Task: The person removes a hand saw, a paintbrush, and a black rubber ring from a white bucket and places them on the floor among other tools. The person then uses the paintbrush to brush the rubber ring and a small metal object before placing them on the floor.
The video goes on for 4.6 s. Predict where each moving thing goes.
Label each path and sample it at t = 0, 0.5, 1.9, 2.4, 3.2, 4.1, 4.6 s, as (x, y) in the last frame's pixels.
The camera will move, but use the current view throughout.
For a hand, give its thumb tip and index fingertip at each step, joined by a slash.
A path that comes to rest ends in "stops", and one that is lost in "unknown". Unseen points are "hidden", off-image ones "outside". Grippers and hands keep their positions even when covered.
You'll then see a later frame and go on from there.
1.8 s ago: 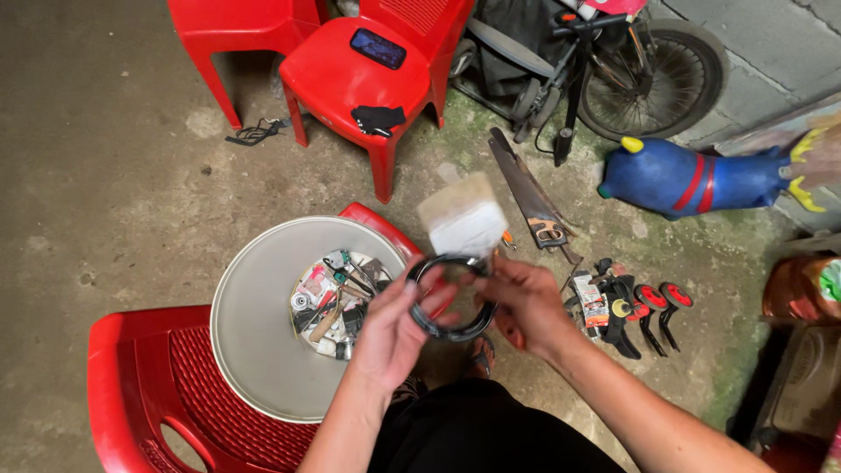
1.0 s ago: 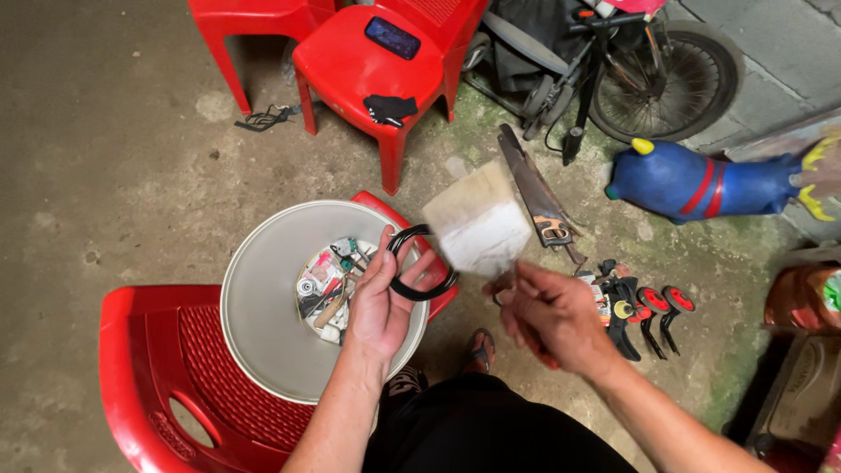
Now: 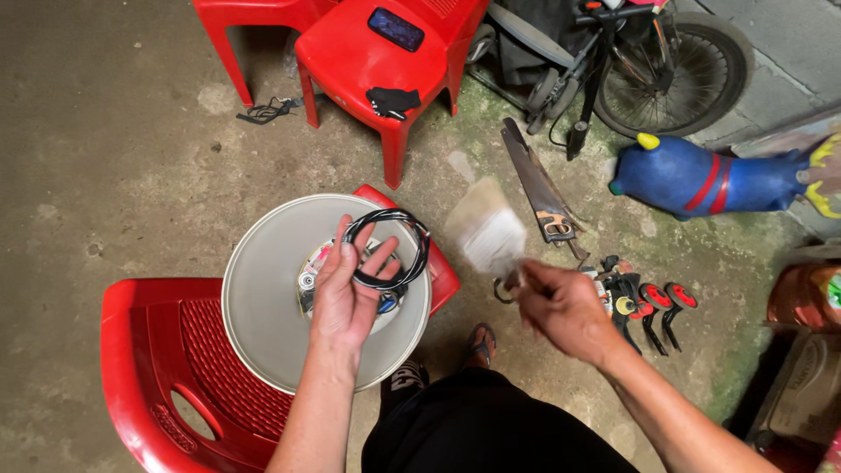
wide paintbrush with red-brown handle: (497, 246) (454, 253) (521, 263) (535, 265) (536, 304) (487, 327) (457, 320)
black coiled cable ring: (386, 248) (396, 252) (519, 315) (534, 301) (532, 322) (502, 315) (503, 299)
left hand: (347, 246)/(349, 218) (384, 251)/(377, 216) (480, 282)/(494, 264) (489, 283)/(515, 291) (503, 306)/(521, 308) (479, 314)/(480, 328) (458, 324)/(458, 319)
right hand: (518, 294)/(506, 287) (481, 301)/(472, 280) (527, 311)/(525, 308) (556, 286)/(541, 294) (556, 314)/(535, 332) (513, 329)/(509, 334) (504, 318)/(501, 327)

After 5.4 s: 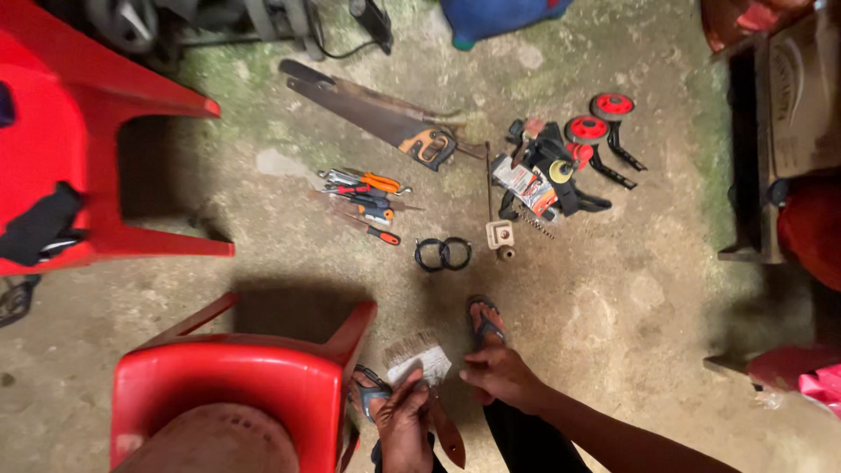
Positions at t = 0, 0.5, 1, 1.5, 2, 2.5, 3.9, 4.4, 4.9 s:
wide paintbrush with red-brown handle: (423, 374) (415, 397) outside outside outside outside (187, 440) (173, 450) (172, 451)
left hand: (423, 391)/(417, 375) (412, 410)/(406, 386) outside/(313, 445) outside outside outside (293, 424)/(274, 400) (309, 408)/(315, 391) (280, 433)/(283, 425)
right hand: (464, 374)/(462, 367) outside/(446, 417) outside outside outside outside outside/(216, 457) outside/(206, 467) outside/(198, 462)

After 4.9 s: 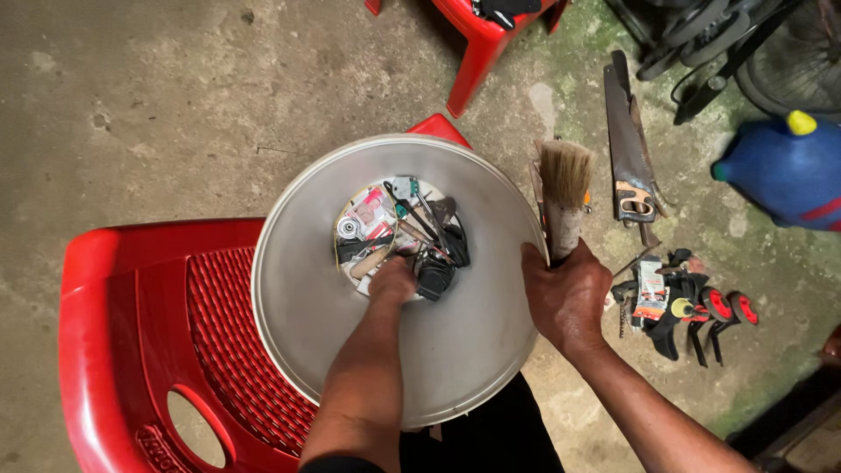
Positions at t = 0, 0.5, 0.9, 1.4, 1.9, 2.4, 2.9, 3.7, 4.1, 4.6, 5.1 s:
wide paintbrush with red-brown handle: (564, 221) (560, 219) (561, 222) (554, 224) (550, 222) (532, 232) (522, 228) (639, 346) (747, 342) outside (720, 328)
worn metal trowel with wooden handle: (381, 254) (395, 248) (397, 248) (396, 248) (393, 248) (401, 265) (411, 310) (635, 290) (700, 272) (676, 285) (677, 323)
left hand: (411, 270)/(406, 267) (399, 261)/(390, 258) (398, 266)/(371, 249) (392, 277)/(371, 255) (391, 273)/(376, 265) (405, 284)/(385, 280) (394, 358)/(399, 347) (566, 350)/(554, 304) (622, 330)/(609, 283) (598, 334)/(590, 288) (612, 341)/(604, 305)
right hand: (528, 245)/(549, 241) (523, 245)/(545, 255) (523, 246)/(543, 252) (518, 247)/(538, 255) (516, 248)/(536, 249) (508, 257)/(522, 245) (497, 252)/(522, 255) (631, 381)/(633, 386) (736, 407)/(742, 417) (812, 332)/(791, 325) (711, 386)/(695, 361)

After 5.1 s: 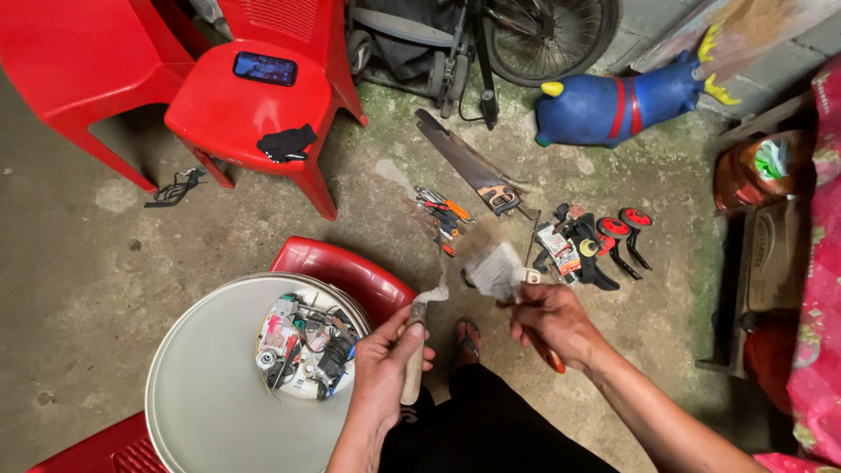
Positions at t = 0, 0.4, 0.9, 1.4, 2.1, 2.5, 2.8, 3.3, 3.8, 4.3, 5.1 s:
wide paintbrush with red-brown handle: (499, 273) (467, 295) (469, 310) (438, 331) (459, 312) (476, 331) (499, 333) (513, 329) (494, 327) (497, 329) (530, 325)
worn metal trowel with wooden handle: (426, 300) (424, 300) (411, 312) (410, 324) (416, 312) (424, 302) (433, 318) (454, 314) (451, 321) (447, 333) (444, 344)
left hand: (421, 329)/(418, 306) (409, 324)/(418, 310) (404, 333)/(410, 325) (425, 325)/(419, 313) (434, 330)/(436, 320) (450, 342)/(445, 320) (458, 356)/(448, 337) (476, 337)/(465, 327) (471, 330)/(469, 326) (462, 344)/(456, 341) (464, 360)/(458, 355)
right hand: (516, 314)/(501, 304) (503, 317)/(494, 286) (478, 344)/(472, 340) (444, 377)/(454, 330) (459, 354)/(459, 326) (501, 366)/(487, 335) (513, 366)/(509, 358) (518, 356)/(509, 357) (496, 355)/(484, 355) (509, 358)/(503, 336) (537, 365)/(529, 360)

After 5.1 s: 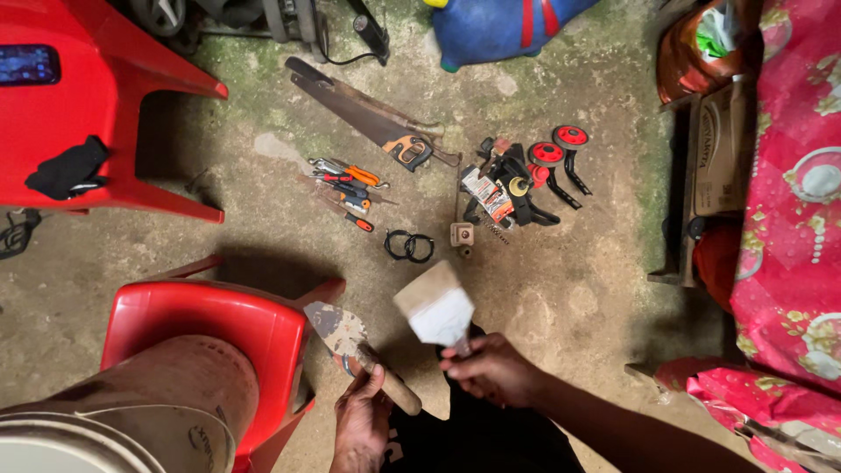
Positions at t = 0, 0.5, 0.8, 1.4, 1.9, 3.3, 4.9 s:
wide paintbrush with red-brown handle: (443, 319) (407, 343) (404, 331) (444, 287) (389, 246) (376, 198) hidden
worn metal trowel with wooden handle: (356, 352) (367, 341) (363, 346) (424, 287) (362, 235) (328, 199) (330, 235)
left hand: (379, 369)/(378, 355) (385, 362)/(386, 351) (383, 357)/(382, 351) (332, 369)/(303, 353) (302, 296)/(274, 279) (304, 293)/(281, 277) (315, 341)/(304, 325)
right hand: (453, 370)/(447, 360) (413, 396)/(416, 395) (407, 383)/(413, 385) (450, 321)/(458, 327) (397, 273)/(400, 274) (376, 221)/(383, 223) unknown

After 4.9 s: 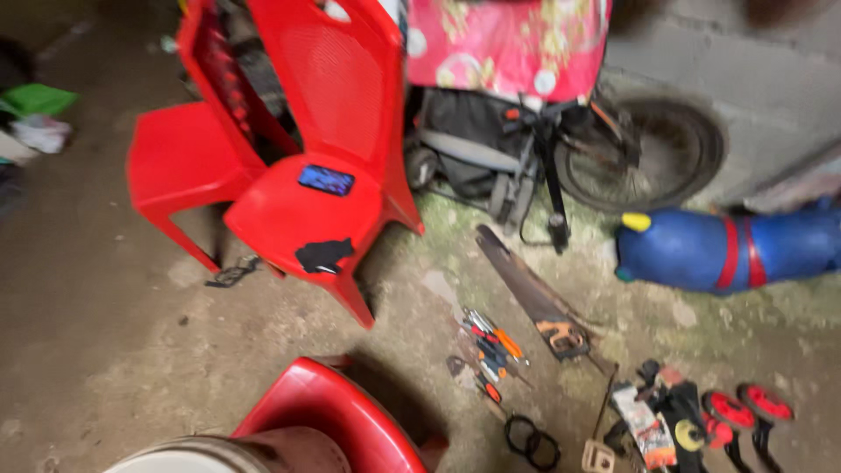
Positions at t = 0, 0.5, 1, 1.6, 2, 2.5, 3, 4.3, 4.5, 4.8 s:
wide paintbrush with red-brown handle: hidden hidden outside outside outside (386, 440) (322, 445) (321, 435) stops

